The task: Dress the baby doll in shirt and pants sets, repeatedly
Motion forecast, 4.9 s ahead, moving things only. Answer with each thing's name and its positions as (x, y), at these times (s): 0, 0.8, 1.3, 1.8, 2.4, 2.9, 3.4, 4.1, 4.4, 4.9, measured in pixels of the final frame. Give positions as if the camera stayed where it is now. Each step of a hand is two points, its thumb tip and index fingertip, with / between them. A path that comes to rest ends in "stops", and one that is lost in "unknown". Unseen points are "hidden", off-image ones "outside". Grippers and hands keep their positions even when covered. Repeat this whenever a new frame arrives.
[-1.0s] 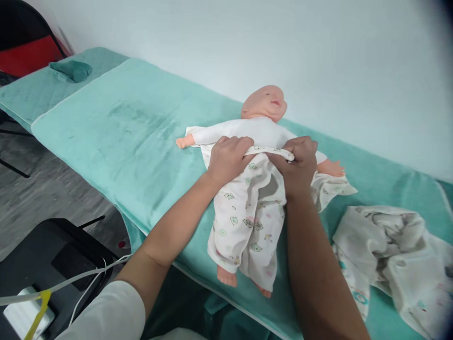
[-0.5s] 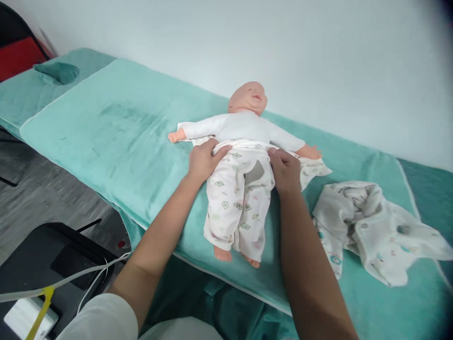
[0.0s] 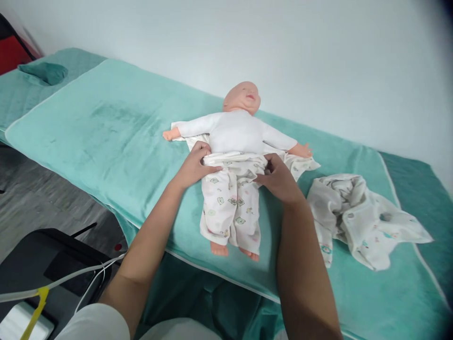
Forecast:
white baby pants with green floral print: (232, 198) (226, 194) (226, 198) (224, 197) (224, 206) (224, 210) (223, 211) (219, 247) (241, 244) (215, 228)
left hand: (224, 169)/(210, 162) (207, 157)/(205, 158) (218, 172)/(209, 166) (208, 177)/(203, 179) (214, 195)/(200, 196) (214, 246)/(211, 194) (207, 223)/(213, 206) (212, 275)/(203, 261) unknown
right hand: (248, 177)/(259, 164) (252, 166)/(257, 170) (241, 188)/(249, 176) (252, 184)/(255, 185) (242, 207)/(251, 212) (225, 247)/(249, 199) (238, 229)/(248, 211) (254, 297)/(295, 292) unknown

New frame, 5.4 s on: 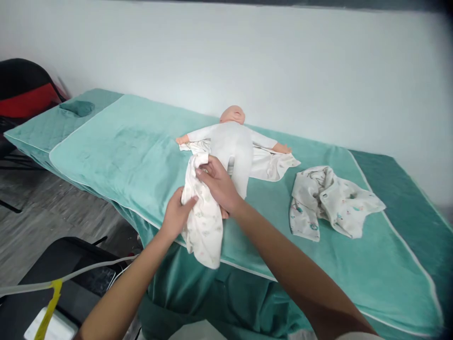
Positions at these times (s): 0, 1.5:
baby doll: (231, 144) (174, 122)
white baby pants with green floral print: (202, 215) (194, 190)
left hand: (197, 194)/(193, 189) (160, 131)/(161, 123)
right hand: (196, 169)/(198, 160) (211, 117)/(212, 123)

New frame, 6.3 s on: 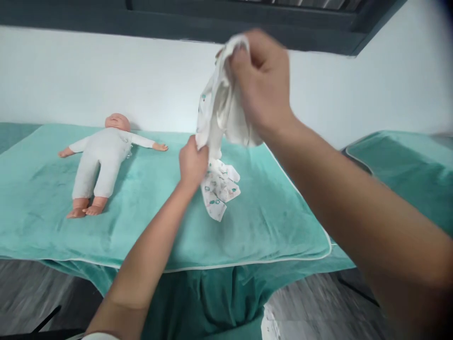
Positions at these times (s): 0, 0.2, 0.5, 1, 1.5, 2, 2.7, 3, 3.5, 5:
white baby shirt with teal print: (223, 109) (195, 174) (179, 167) (136, 148) (169, 196) (169, 174) (178, 175) (185, 180) (184, 180) (184, 172)
white baby pants with teal print: (221, 186) (221, 186) (203, 178) (245, 204) (255, 205) stops
left hand: (204, 145)/(205, 141) (167, 137)/(172, 135) unknown
right hand: (231, 62)/(219, 69) (204, 167)/(207, 152) (206, 184)/(206, 177) (250, 216)/(243, 196) (171, 172)/(175, 156) (212, 149)/(207, 147) (221, 145)/(216, 145) (197, 163)/(196, 154) (189, 165)/(194, 156) (187, 158)/(195, 151)

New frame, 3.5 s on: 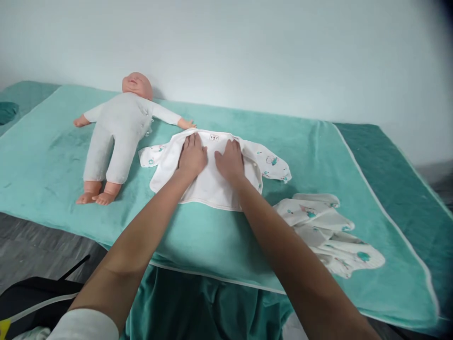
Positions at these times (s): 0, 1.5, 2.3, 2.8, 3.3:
white baby shirt with teal print: (211, 172) (211, 161) stops
left hand: (204, 147)/(196, 134) (210, 155)/(202, 144) (206, 166)/(201, 154) stops
right hand: (218, 152)/(226, 140) (217, 142)/(229, 133) (217, 150)/(230, 140) (217, 155)/(229, 144) (217, 159)/(227, 148)

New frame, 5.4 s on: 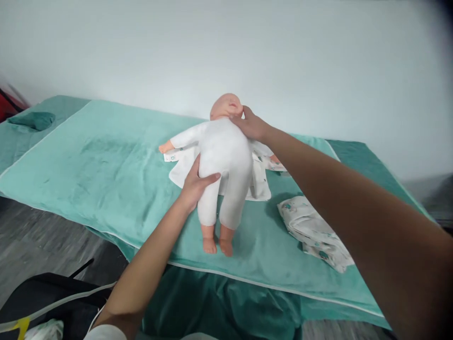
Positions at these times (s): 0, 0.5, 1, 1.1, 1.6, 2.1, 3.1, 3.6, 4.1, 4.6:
baby doll: (225, 151) (236, 157) (237, 159) (238, 158) (237, 161) (241, 147) stops
white baby shirt with teal print: (256, 179) (256, 179) (208, 173) (206, 174) (203, 169) (201, 174) (203, 171) (198, 159) (197, 148) (209, 164)
left hand: (218, 172)/(207, 150) (230, 169)/(218, 155) (204, 157)/(203, 151) (198, 154)/(197, 153) (185, 149)/(186, 149) (206, 151)/(205, 155) (202, 142)/(204, 140) (211, 140)/(212, 139) (221, 142)/(226, 143) (219, 147)/(221, 139)
right hand: (228, 116)/(235, 110) (211, 125)/(209, 115) (206, 139)/(204, 134) (209, 142)/(206, 137) (203, 148)/(209, 146) (208, 146)/(207, 145) (256, 150)/(262, 152) (246, 153)/(249, 151) (237, 157)/(237, 149) (243, 160)/(246, 155)

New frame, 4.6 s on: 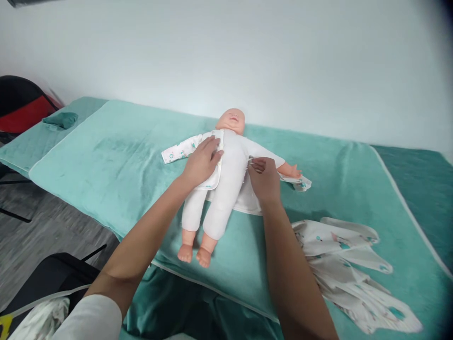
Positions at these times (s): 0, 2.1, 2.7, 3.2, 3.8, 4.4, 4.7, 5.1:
baby doll: (228, 159) (211, 143) (211, 147) (216, 166) stops
white baby shirt with teal print: (209, 170) (267, 180) (261, 174) (246, 151) (220, 159) stops
white baby pants with teal print: (347, 267) (347, 267) (347, 267) (347, 267) (347, 267) (347, 267) (347, 267) (325, 246)
left hand: (220, 152)/(223, 143) (240, 140)/(246, 135) (247, 141)/(253, 132) (238, 123)/(243, 127) (126, 232)/(127, 231) (60, 307)/(55, 297) (107, 274)/(103, 260) (197, 248)/(198, 231)
right hand: (249, 167)/(254, 161) (322, 150)/(302, 148) (281, 161)/(283, 142) (240, 184)/(242, 150) (220, 188)/(225, 176) (219, 229)/(216, 223) (272, 255)/(276, 243) (339, 276)/(352, 266)

